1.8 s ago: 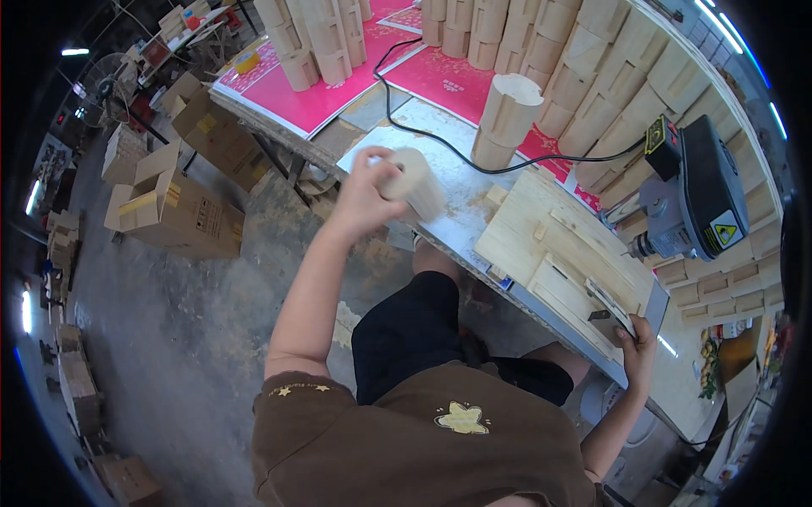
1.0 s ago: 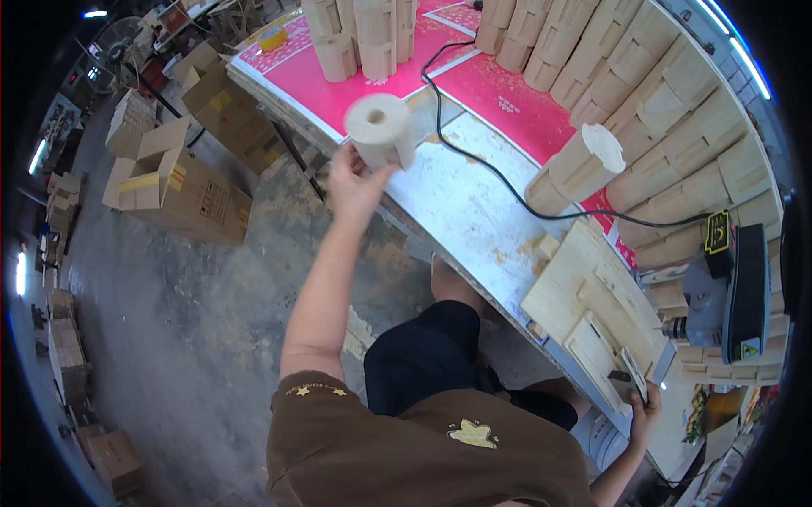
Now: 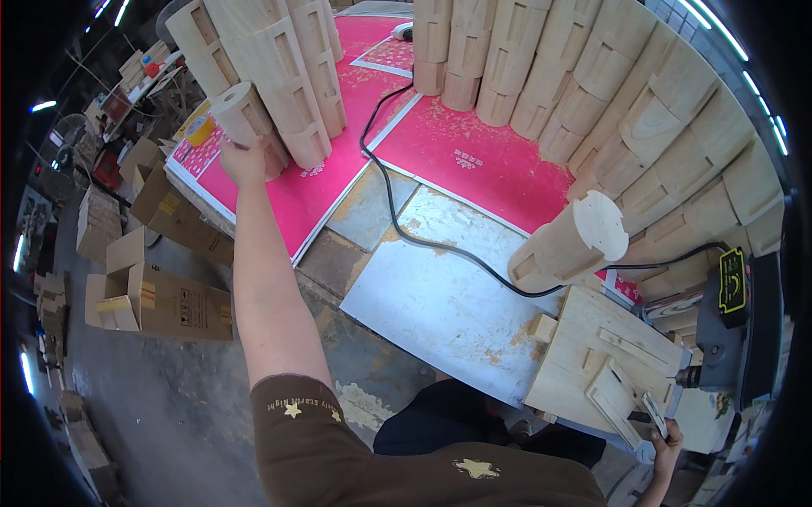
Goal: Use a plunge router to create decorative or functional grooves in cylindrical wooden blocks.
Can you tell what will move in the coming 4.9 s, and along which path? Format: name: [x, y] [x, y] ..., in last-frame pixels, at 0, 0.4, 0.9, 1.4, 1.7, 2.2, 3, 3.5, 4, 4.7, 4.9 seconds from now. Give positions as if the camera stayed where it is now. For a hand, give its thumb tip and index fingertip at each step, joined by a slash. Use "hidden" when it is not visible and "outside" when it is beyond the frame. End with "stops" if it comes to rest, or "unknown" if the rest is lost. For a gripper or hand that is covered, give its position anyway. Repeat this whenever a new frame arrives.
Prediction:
grooved cylindrical wooden block: [581, 237] [581, 237] [574, 231] [611, 405] [606, 407] [611, 410] [622, 401] [638, 371] [628, 358] stops
wooden jig with metal guide arm: [634, 408] [626, 404] [624, 403] [628, 399] [631, 404] [631, 406] [639, 407] [654, 377] [643, 366] stops
drill press feed lever with red knob: hidden hidden hidden [764, 318] [764, 318] [764, 318] [764, 318] [764, 318] [764, 318] [736, 383] [723, 391]
left hand: [259, 137]/[223, 134] [398, 164]/[362, 131] [579, 265]/[544, 197] [578, 417]/[610, 361] [575, 420]/[600, 368] [587, 424]/[605, 368] [581, 418]/[601, 392] [596, 394]/[612, 361] [586, 371]/[602, 343] stops
right hand: [652, 434]/[658, 427] [647, 433]/[653, 422] [640, 423]/[650, 409] [645, 409]/[653, 394] [648, 409]/[654, 395] [648, 410]/[654, 396] [639, 406]/[665, 390] [651, 380]/[675, 367] [662, 377]/[689, 355] [745, 377]/[745, 367] [713, 401]/[707, 402]

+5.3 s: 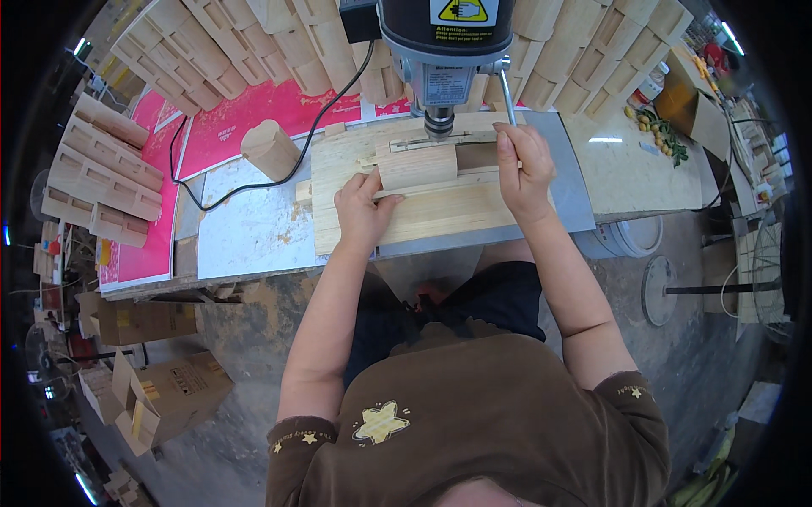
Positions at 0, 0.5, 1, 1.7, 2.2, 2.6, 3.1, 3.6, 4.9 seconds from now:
grooved cylindrical wooden block: [417, 162] [447, 157] [447, 158] [450, 156] [434, 173] [329, 226] [359, 230] [439, 197] [423, 158]
wooden jig with metal guide arm: [464, 157] [490, 154] [492, 153] [493, 153] [484, 169] [446, 213] [452, 210] [487, 197] [469, 156]
drill press feed lever with red knob: [509, 99] [516, 23] [514, 96] [518, 22] outside outside hidden hidden [526, 18]
left hand: [398, 199]/[387, 168] [423, 192]/[414, 165] [423, 193]/[415, 163] [430, 192]/[416, 159] [412, 204]/[399, 182] [306, 225]/[298, 242] [327, 217]/[326, 240] [423, 240]/[402, 201] [405, 198]/[389, 166]
right hand: [505, 133]/[503, 128] outside [515, 132]/[509, 128] outside [506, 162]/[502, 147] [491, 195]/[488, 174] [491, 197]/[490, 175] [500, 193]/[501, 171] outside

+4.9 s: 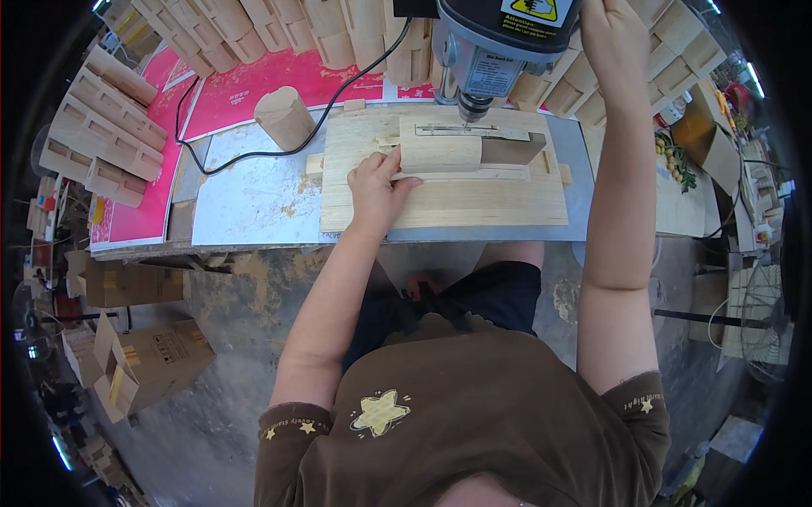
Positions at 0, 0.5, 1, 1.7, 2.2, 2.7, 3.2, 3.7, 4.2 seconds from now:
grooved cylindrical wooden block: [440, 146] [440, 149] [438, 148] [468, 148] [468, 148] [467, 146] [418, 177] [375, 204] [379, 201]
wooden jig with metal guide arm: [487, 151] [486, 153] [485, 152] [512, 153] [511, 152] [512, 151] [490, 181] [469, 201] [473, 203]
drill press feed lever with red knob: [577, 25] [552, 97] [571, 76] [562, 85] [543, 102] [568, 9] hidden hidden hidden
left hand: [416, 184]/[404, 150] [415, 185]/[404, 150] [417, 185]/[408, 150] [441, 184]/[433, 147] [441, 181]/[433, 144] [446, 178]/[434, 148] [393, 207]/[379, 188] [349, 183]/[345, 206] [355, 183]/[351, 202]
right hand: outside [552, 133]/[549, 120] [592, 65]/[580, 61] [584, 101]/[572, 95] [538, 141]/[534, 127] outside [528, 170]/[526, 152] [515, 192]/[514, 172] [518, 192]/[517, 174]

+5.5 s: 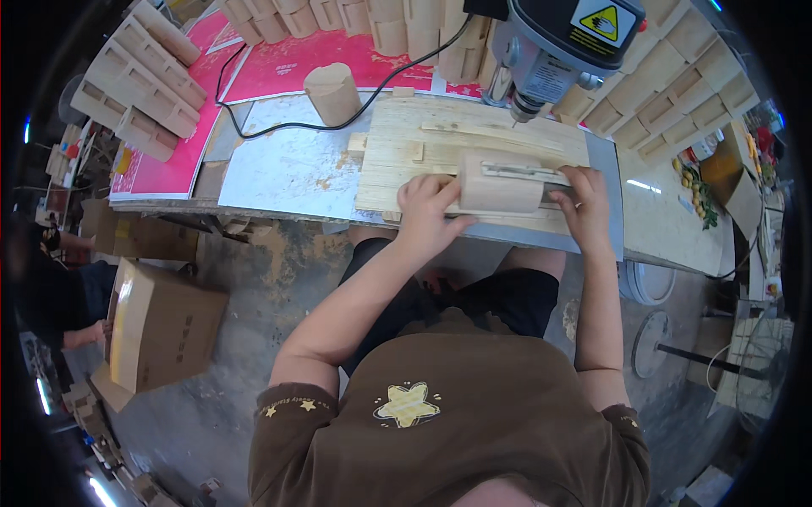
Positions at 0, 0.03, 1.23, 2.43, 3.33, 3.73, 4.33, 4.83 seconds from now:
grooved cylindrical wooden block: [501, 183] [503, 178] [480, 143] [506, 147] [505, 146] [510, 148] [276, 181] [247, 180]
wooden jig with metal guide arm: [543, 195] [545, 191] [522, 155] [544, 159] [543, 159] [549, 160] [512, 193] [525, 193]
drill press feed lever with red knob: [638, 29] [638, 29] [612, 95] [613, 80] [617, 54] [632, 26] stops
left hand: [466, 224]/[461, 183] [469, 218]/[464, 176] [449, 178]/[445, 141] [473, 177]/[468, 147] [478, 178]/[471, 149] [486, 172]/[475, 147] [282, 177]/[267, 159] [282, 192]/[247, 183]
right hand: [555, 193]/[564, 170] [555, 189]/[564, 166] [634, 85]/[630, 90] [635, 58]/[626, 63] [634, 26]/[631, 19] [574, 135]/[577, 106] [558, 201]/[558, 182] [565, 204]/[567, 186]

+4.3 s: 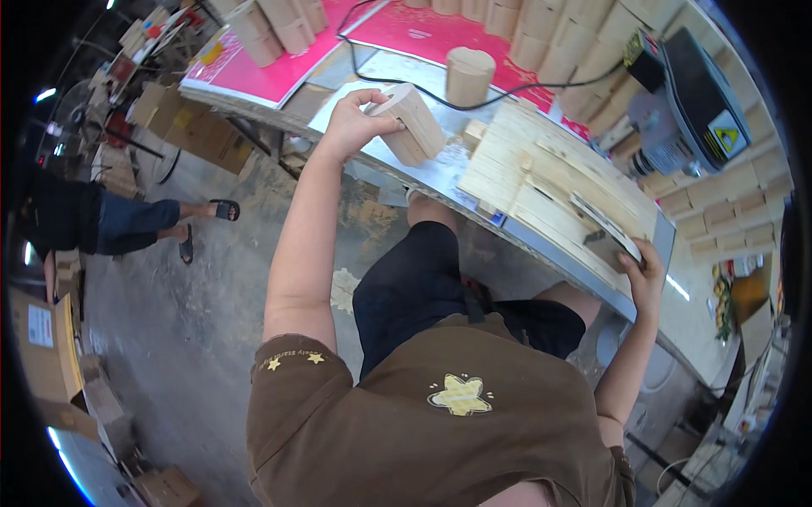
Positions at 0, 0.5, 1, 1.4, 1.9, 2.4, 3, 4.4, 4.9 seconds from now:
grooved cylindrical wooden block: [410, 124] [366, 114] [210, 11] outside stops
grooved cylindrical wooden block: [468, 77] [468, 77] [468, 77] [468, 77] [468, 77] [467, 75] [533, 83] [559, 204] [590, 216]
wooden jig with metal guide arm: [586, 234] [595, 240] [597, 248] [601, 258] [593, 252] [590, 238] [587, 240] [600, 232] [607, 238]
left hand: [399, 126]/[389, 104] [382, 141]/[350, 117] [233, 17]/[211, 25] [238, 3]/[215, 12] [324, 29]/[290, 23] [482, 104]/[448, 59] [528, 81]/[521, 50] [567, 187]/[567, 179] [552, 191]/[546, 179]
right hand: [621, 258]/[627, 242] [625, 263]/[632, 249] [628, 278]/[635, 267] [630, 296]/[640, 284] [626, 290]/[633, 281] [619, 275]/[626, 262] [620, 265]/[627, 249] [626, 246]/[628, 228] [624, 252]/[637, 236]

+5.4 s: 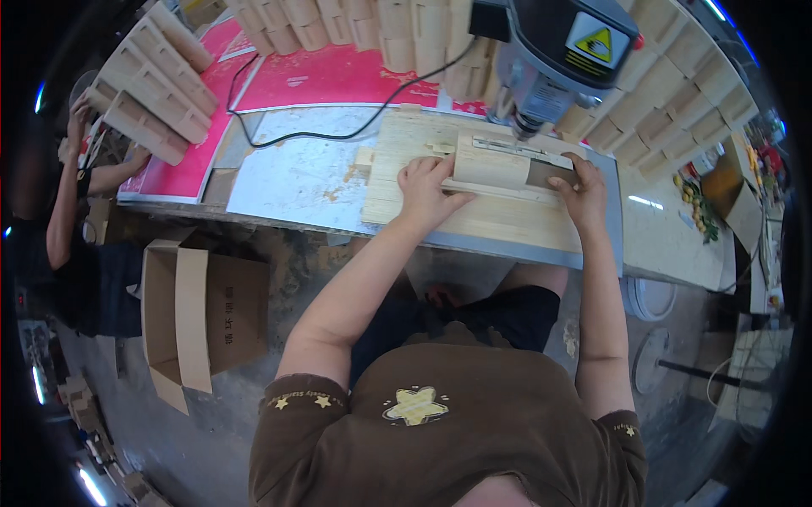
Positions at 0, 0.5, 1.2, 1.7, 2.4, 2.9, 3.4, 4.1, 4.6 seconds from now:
grooved cylindrical wooden block: [491, 162] [494, 168] [487, 169] [487, 168] [513, 173] [510, 169] [521, 165] [419, 191] [495, 201]
wooden jig with metal guide arm: [532, 174] [537, 179] [532, 178] [532, 178] [556, 183] [552, 180] [561, 178] [511, 210] [538, 216]
drill press feed lever with red knob: [636, 44] [644, 51] [608, 132] [623, 122] [604, 134] [612, 118] [639, 51] hidden hidden
left hand: [470, 200]/[460, 157] [470, 196]/[466, 168] [461, 197]/[460, 167] [464, 198]/[464, 165] [484, 198]/[486, 166] [481, 199]/[481, 167] [499, 194]/[492, 167] [396, 173]/[388, 194] [471, 209]/[462, 199]
right hand: [559, 184]/[572, 157] [656, 61]/[651, 44] [609, 161]/[604, 153] [640, 113]/[629, 112] [602, 164]/[599, 161] [624, 118]/[625, 113] [591, 147]/[591, 132] [554, 213]/[554, 192] [554, 216]/[558, 194]

